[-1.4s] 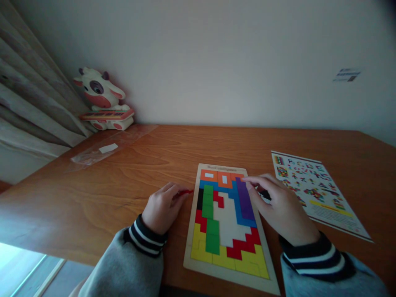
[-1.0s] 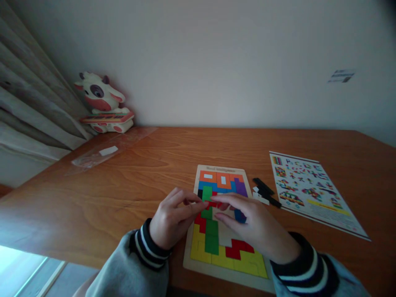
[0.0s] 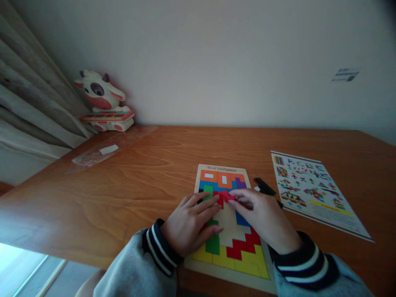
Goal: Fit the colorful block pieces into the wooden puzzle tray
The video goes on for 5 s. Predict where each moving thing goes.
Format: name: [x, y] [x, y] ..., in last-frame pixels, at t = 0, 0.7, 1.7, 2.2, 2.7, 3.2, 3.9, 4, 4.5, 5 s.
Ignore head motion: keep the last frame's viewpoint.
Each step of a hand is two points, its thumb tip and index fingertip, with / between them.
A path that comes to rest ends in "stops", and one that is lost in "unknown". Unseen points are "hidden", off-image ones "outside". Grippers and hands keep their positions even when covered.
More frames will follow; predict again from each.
long black bar piece: [273, 200] [273, 200] [271, 194] [271, 191] [269, 194] [269, 195] [271, 196] [271, 193] [272, 195] [272, 197]
left hand: [220, 230]/[223, 208] [223, 235]/[223, 208] [218, 227]/[220, 206] [213, 219]/[216, 203] [210, 215]/[214, 203] [210, 216]/[215, 204] [209, 216]/[214, 202] [209, 215]/[214, 201] [206, 213]/[213, 200] [211, 217]/[212, 199]
right hand: [233, 199]/[229, 196] [231, 204]/[227, 207] [266, 194]/[263, 181] [266, 193]/[261, 184] [273, 191]/[265, 186] [275, 190]/[267, 185] [272, 192]/[269, 191] [268, 196]/[267, 191] [266, 199]/[265, 193] [266, 200]/[268, 196]

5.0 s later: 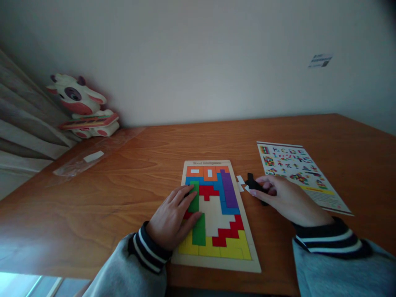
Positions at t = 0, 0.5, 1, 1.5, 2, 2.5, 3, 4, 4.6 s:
long black bar piece: [257, 186] [257, 188] [257, 188] [257, 190] [252, 190] [252, 189] [252, 188] [251, 183] [225, 183]
left hand: [198, 213]/[199, 195] [197, 213]/[199, 194] [197, 213]/[199, 194] [197, 213]/[198, 194] [194, 207]/[196, 192] [177, 194]/[185, 187] [181, 196]/[189, 190] stops
right hand: [252, 189]/[255, 185] [253, 192]/[253, 187] [249, 190]/[255, 183] [249, 193]/[253, 193] [244, 187]/[243, 177] [247, 188]/[237, 178] [245, 186]/[241, 181] [253, 183]/[250, 181] [228, 194]/[222, 191]

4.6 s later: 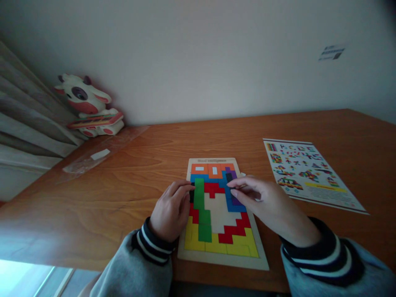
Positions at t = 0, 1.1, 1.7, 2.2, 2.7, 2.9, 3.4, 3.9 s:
long black bar piece: [230, 181] [223, 220] stops
small white rectangular piece: [256, 196] [256, 196] [257, 195] [258, 194] [253, 192] [252, 191] [215, 229] hidden
left hand: [187, 195]/[196, 190] [189, 197]/[197, 192] [192, 200]/[199, 194] [196, 205]/[204, 201] [196, 205]/[204, 203] [197, 205]/[205, 203] [197, 205]/[205, 203] [212, 234]/[217, 230]
right hand: [234, 192]/[228, 188] [228, 218]/[222, 220] [235, 206]/[232, 208] [257, 195]/[254, 193] [254, 191]/[257, 195] [254, 192]/[255, 194] [217, 226]/[217, 231] [221, 227]/[222, 218]

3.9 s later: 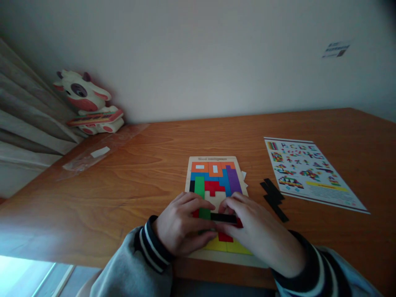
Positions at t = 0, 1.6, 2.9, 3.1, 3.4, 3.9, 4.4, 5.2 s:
black bar piece: [276, 208] [276, 209] [232, 193] [230, 193] [218, 205] stops
black bar piece: [270, 193] [263, 197] [232, 182] [230, 184] [217, 198] [223, 184] [246, 173] [254, 189]
left hand: [213, 232]/[218, 228] [210, 223]/[212, 223] [206, 209]/[208, 205] [204, 206]/[206, 202] [206, 207]/[207, 202] [206, 212]/[212, 208] [212, 226]/[218, 215] [211, 224]/[216, 216]
right hand: [221, 225]/[222, 216] [269, 203]/[268, 204] [231, 193]/[226, 191] [230, 192]/[226, 191] [219, 203]/[213, 202] [230, 189]/[222, 187] [252, 181]/[246, 174] [260, 188]/[260, 190]

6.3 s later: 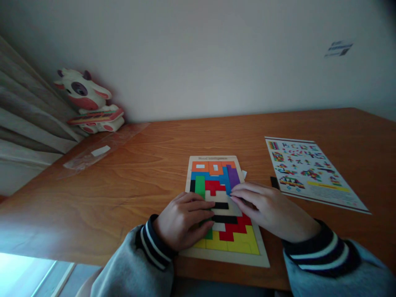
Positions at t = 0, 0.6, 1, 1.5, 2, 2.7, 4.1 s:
blue L-shaped piece: [230, 193] [223, 190] [207, 196] [212, 197] stops
small purple puzzle piece: [238, 198] [238, 198] [238, 198] [238, 198] [237, 196] [242, 191] [269, 179]
left hand: [212, 222]/[217, 216] [212, 220]/[216, 216] [207, 210]/[208, 212] [211, 218]/[215, 210] [214, 228]/[220, 214] [214, 226]/[218, 214] [202, 206]/[212, 200]
right hand: [236, 199]/[230, 200] [233, 196]/[223, 193] [214, 208]/[208, 206] [247, 195]/[241, 190] [238, 201]/[234, 198] [245, 187]/[240, 188] [260, 200]/[259, 202]

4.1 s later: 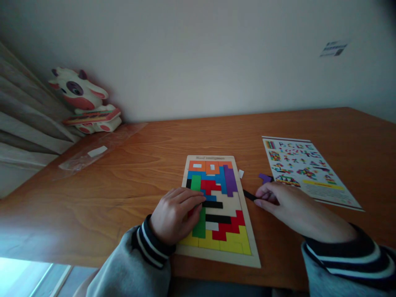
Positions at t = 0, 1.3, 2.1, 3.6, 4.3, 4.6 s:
black bar piece: [251, 196] [218, 208] [219, 213] stops
small purple puzzle piece: [265, 178] [265, 178] [265, 178] [258, 181] [247, 198] [247, 198]
left hand: [199, 206]/[209, 199] [203, 212]/[212, 207] [209, 221]/[212, 219] stops
right hand: [257, 199]/[256, 201] [227, 206]/[222, 210] [235, 202]/[233, 203] [258, 186]/[260, 183] unknown

